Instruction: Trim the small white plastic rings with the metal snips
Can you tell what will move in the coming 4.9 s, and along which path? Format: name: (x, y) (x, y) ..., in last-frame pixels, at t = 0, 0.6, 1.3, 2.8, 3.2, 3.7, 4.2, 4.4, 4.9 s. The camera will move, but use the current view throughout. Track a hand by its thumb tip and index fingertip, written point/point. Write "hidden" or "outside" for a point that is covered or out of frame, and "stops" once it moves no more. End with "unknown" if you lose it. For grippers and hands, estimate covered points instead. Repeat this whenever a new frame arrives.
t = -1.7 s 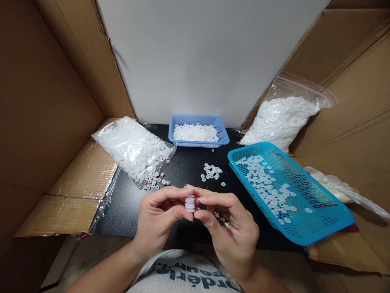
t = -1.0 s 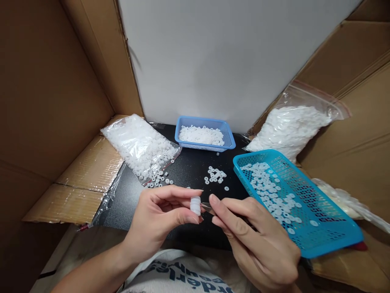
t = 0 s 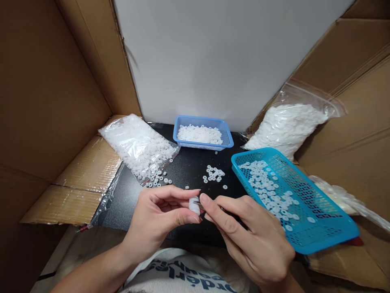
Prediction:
metal snips: (203, 209) (208, 205) (234, 208) (204, 182) (202, 183) (207, 184) (208, 182) (206, 180) (222, 176)
stack of white plastic rings: (194, 206) (192, 202) (192, 202) (197, 196) (197, 199) (198, 199) (197, 196) (196, 194) (205, 174)
left hand: (204, 214)/(199, 194) (198, 204)/(197, 192) (198, 205)/(199, 192) (201, 201)/(196, 194) (205, 206)/(198, 195) (206, 203)/(198, 194) (202, 200)/(199, 193) (201, 198)/(196, 193) (174, 183)/(175, 180)
right hand: (216, 207)/(199, 190) (219, 208)/(206, 194) (224, 212)/(214, 188) (206, 185)/(190, 197) (201, 187)/(190, 202) (203, 189)/(194, 196) (202, 184)/(189, 196) (207, 182)/(191, 190) (207, 169)/(204, 175)

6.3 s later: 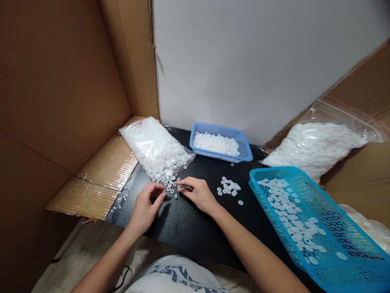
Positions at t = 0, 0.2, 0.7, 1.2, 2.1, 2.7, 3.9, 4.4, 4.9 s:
metal snips: (186, 187) (203, 185) (231, 207) (237, 216) (241, 220) (241, 221) (251, 242) (317, 210) (307, 211)
stack of white plastic rings: (179, 188) (189, 190) (211, 199) (217, 211) (222, 217) (225, 219) (222, 216) (297, 192) hidden
left hand: (168, 192)/(167, 190) (182, 188)/(185, 182) (215, 194)/(213, 184) (225, 207)/(222, 192) (231, 209)/(230, 198) (230, 210)/(229, 202) (226, 212)/(215, 196) (217, 200)/(214, 198) (210, 191)/(206, 202)
right hand: (178, 190)/(174, 186) (186, 191)/(184, 185) (204, 205)/(206, 196) (210, 219)/(213, 200) (211, 222)/(218, 212) (212, 225)/(220, 212) (218, 218)/(225, 218) (291, 191)/(295, 189) (284, 193)/(272, 196)

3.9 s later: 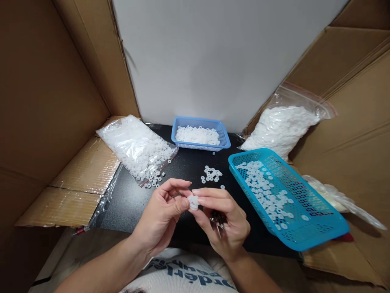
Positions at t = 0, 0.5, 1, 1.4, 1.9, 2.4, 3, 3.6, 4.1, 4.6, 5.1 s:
metal snips: (218, 221) (277, 184) (270, 186) (203, 170) (174, 183) (167, 196) (189, 183) (210, 193) (211, 191) (210, 193) (207, 197)
stack of white plastic rings: (193, 203) (262, 172) hidden hidden hidden hidden hidden hidden hidden hidden hidden
stack of white plastic rings: hidden hidden hidden hidden hidden hidden (168, 190) (191, 188) (192, 190) (192, 192) (190, 195)
left hand: (195, 198)/(188, 185) (187, 189)/(187, 188) (180, 181)/(182, 193) (172, 191)/(171, 197) (148, 189)/(150, 191) (152, 189)/(153, 192) (167, 188)/(165, 192) (191, 180)/(190, 189) (196, 184)/(199, 186) (196, 181)/(200, 196) (195, 186)/(196, 197)
right hand: (192, 205)/(195, 204) (257, 171)/(261, 169) (251, 174)/(243, 178) (189, 167)/(190, 169) (170, 184)/(165, 184) (162, 196)/(155, 198) (167, 185)/(172, 187) (185, 194)/(192, 184) (187, 198)/(192, 187) (187, 199)/(193, 189) (186, 200)/(189, 191)

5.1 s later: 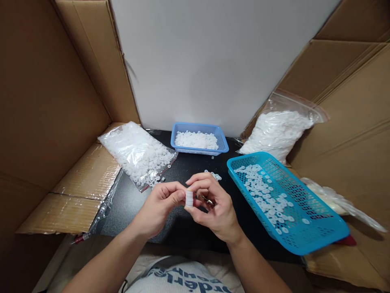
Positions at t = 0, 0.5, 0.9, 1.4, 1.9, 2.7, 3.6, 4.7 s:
metal snips: (206, 201) (208, 195) (205, 197) (204, 198) (205, 192) (195, 192) (195, 196) (212, 204)
stack of white plastic rings: (189, 199) (191, 196) (190, 199) (188, 199) (189, 190) (182, 194) (186, 197) (187, 196)
left hand: (194, 190)/(195, 201) (195, 194)/(194, 188) (190, 185)/(194, 196) (192, 187)/(191, 200) (195, 196)/(191, 178) (187, 194)/(187, 185) (194, 199)/(194, 189) (194, 206)/(190, 188)
right hand: (185, 204)/(188, 195) (183, 206)/(188, 192) (185, 208)/(190, 195) (184, 206)/(188, 194) (186, 198)/(189, 188) (201, 196)/(195, 173) (204, 196)/(191, 184) (183, 216)/(191, 185)

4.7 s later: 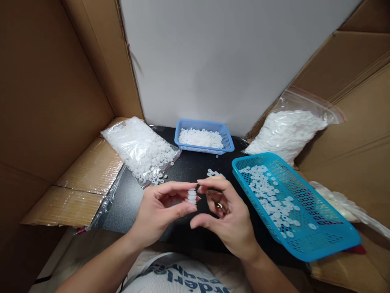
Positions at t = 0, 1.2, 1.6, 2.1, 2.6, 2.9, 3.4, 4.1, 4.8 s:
metal snips: (218, 205) (212, 206) (211, 204) (210, 207) (214, 213) (216, 206) (205, 185) (216, 186) (208, 196)
left hand: (199, 207)/(195, 188) (196, 189)/(192, 181) (193, 186)/(192, 177) (197, 196)/(194, 175) (195, 202)/(196, 185) (191, 186)/(192, 185) (200, 206)/(201, 191) (191, 194)/(200, 186) (196, 208)/(193, 181)
right hand: (187, 216)/(196, 184) (190, 210)/(199, 184) (190, 206)/(200, 185) (189, 206)/(200, 189) (188, 210)/(205, 185) (194, 206)/(205, 181) (203, 197)/(194, 188) (198, 188)/(195, 189) (186, 202)/(194, 192)

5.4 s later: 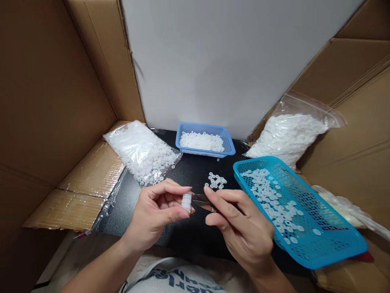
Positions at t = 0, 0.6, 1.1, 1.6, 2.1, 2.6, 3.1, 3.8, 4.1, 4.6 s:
metal snips: (206, 203) (199, 206) (198, 205) (199, 204) (198, 207) (198, 207) (207, 207) (199, 207) stops
left hand: (192, 213)/(189, 191) (197, 215)/(190, 195) (200, 217)/(192, 197) (196, 217)/(192, 195) (199, 219)/(193, 197) (201, 219)/(194, 197) (195, 221)/(190, 195) (198, 220)/(193, 196) (197, 218)/(193, 196) (198, 223)/(193, 199)
right hand: (209, 212)/(209, 186) (208, 205)/(204, 193) (208, 208)/(195, 197) (210, 206)/(198, 197) (207, 207)/(195, 194) (211, 206)/(200, 194) (213, 210)/(202, 195) (211, 207)/(198, 192) (211, 207)/(195, 193) (214, 207)/(195, 199)

